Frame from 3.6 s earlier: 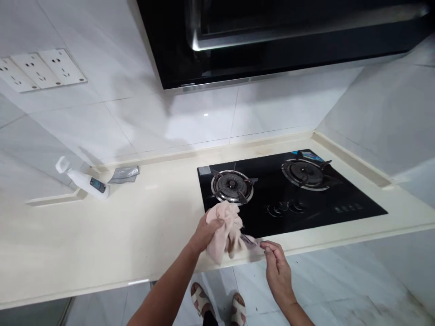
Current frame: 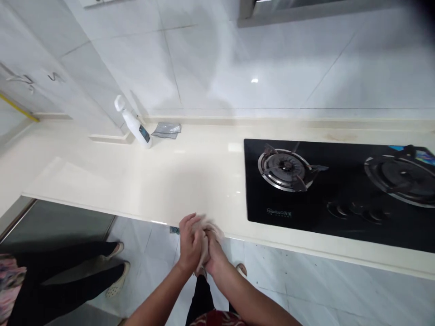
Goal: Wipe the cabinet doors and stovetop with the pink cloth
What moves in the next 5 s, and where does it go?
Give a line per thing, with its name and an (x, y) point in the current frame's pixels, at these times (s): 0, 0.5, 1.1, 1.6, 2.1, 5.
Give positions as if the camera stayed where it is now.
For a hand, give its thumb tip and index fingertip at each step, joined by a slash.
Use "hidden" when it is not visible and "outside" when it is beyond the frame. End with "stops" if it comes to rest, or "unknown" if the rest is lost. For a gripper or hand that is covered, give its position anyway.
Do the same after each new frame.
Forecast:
pink cloth: (205, 243) (191, 257) (235, 248) (193, 237) (143, 223) outside
left hand: (197, 227)/(198, 219) (180, 239)/(181, 234) (218, 236)/(211, 237) (188, 229)/(179, 236) (154, 218)/(134, 217) (111, 300)/(132, 281)

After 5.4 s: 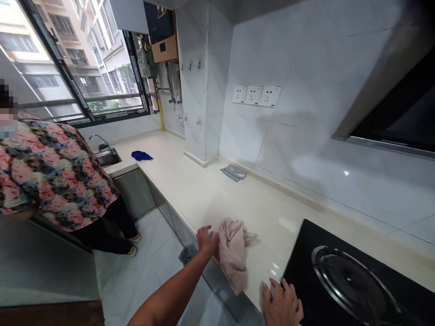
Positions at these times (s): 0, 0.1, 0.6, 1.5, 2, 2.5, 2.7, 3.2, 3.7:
pink cloth: (232, 251) (234, 250) (231, 238) (224, 224) (280, 212) (243, 215) (228, 216) (291, 241) (264, 270)
left hand: (220, 226)/(221, 225) (218, 234)/(216, 230) (209, 228)/(211, 223) (220, 226)/(221, 211) (221, 226)/(225, 214) (219, 225)/(223, 214) (216, 219)/(219, 208) (220, 226)/(226, 218) (233, 242)/(240, 236)
right hand: (264, 287)/(270, 276) (264, 288)/(271, 279) (218, 245)/(222, 229) (213, 226)/(213, 216) (274, 205)/(279, 200) unknown

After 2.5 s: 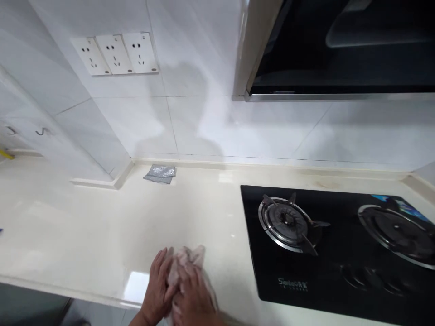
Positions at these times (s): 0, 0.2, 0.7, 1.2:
pink cloth: (193, 230) (178, 247) (243, 225) (239, 282)
left hand: (173, 277)/(170, 257) (165, 274)/(162, 256) (176, 274)/(178, 260) (199, 288)/(203, 274)

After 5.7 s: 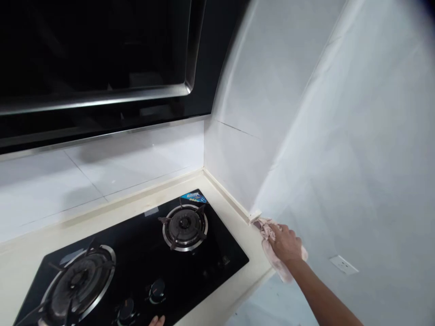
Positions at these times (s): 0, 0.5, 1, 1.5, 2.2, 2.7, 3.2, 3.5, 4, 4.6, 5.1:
pink cloth: (277, 247) (265, 242) (273, 252) (233, 278) (238, 325) (240, 268) (223, 245) (216, 217) (202, 275) (158, 273) (125, 244)
right hand: (273, 237)/(273, 228) (248, 233)/(250, 226) (263, 247)/(268, 242) (228, 302)/(230, 283) (243, 297)/(253, 298) (240, 237)/(232, 240) (218, 252)/(216, 242) (209, 214)/(206, 209) (206, 290)/(196, 281) (156, 273)/(152, 276) (121, 249)/(118, 241)

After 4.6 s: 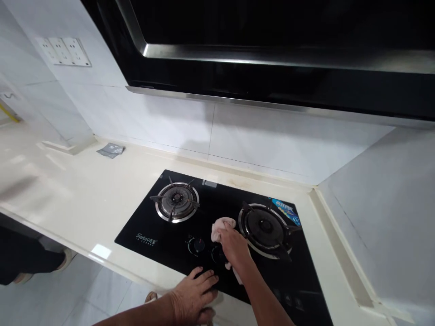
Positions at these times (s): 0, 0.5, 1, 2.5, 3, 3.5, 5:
pink cloth: (225, 235) (208, 194) (205, 231) (262, 276) (233, 282) hidden (140, 216)
left hand: (213, 316)/(217, 295) (212, 315)/(215, 295) (215, 319)/(217, 296) (213, 314)/(217, 294) (209, 314)/(218, 286) (151, 273)/(156, 248) (143, 224)/(150, 209)
right hand: (224, 234)/(218, 232) (204, 195)/(203, 188) (203, 237)/(200, 236) (264, 279)/(260, 272) (225, 284)/(227, 273) unknown

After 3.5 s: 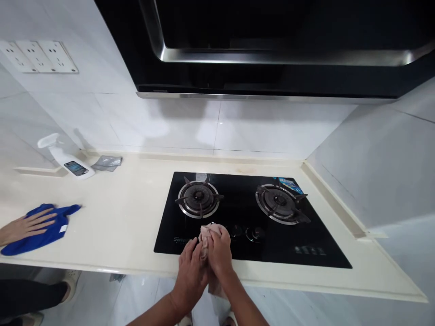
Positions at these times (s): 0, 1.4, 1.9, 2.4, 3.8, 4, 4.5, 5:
pink cloth: hidden (169, 221) (178, 262) (145, 265) (171, 229) (188, 248) (127, 266) (186, 271)
left hand: (204, 267)/(204, 243) (175, 227)/(177, 211) (188, 284)/(189, 261) (151, 284)/(153, 260) (186, 244)/(185, 225) (202, 270)/(203, 252) (133, 285)/(140, 266) (200, 299)/(203, 277)

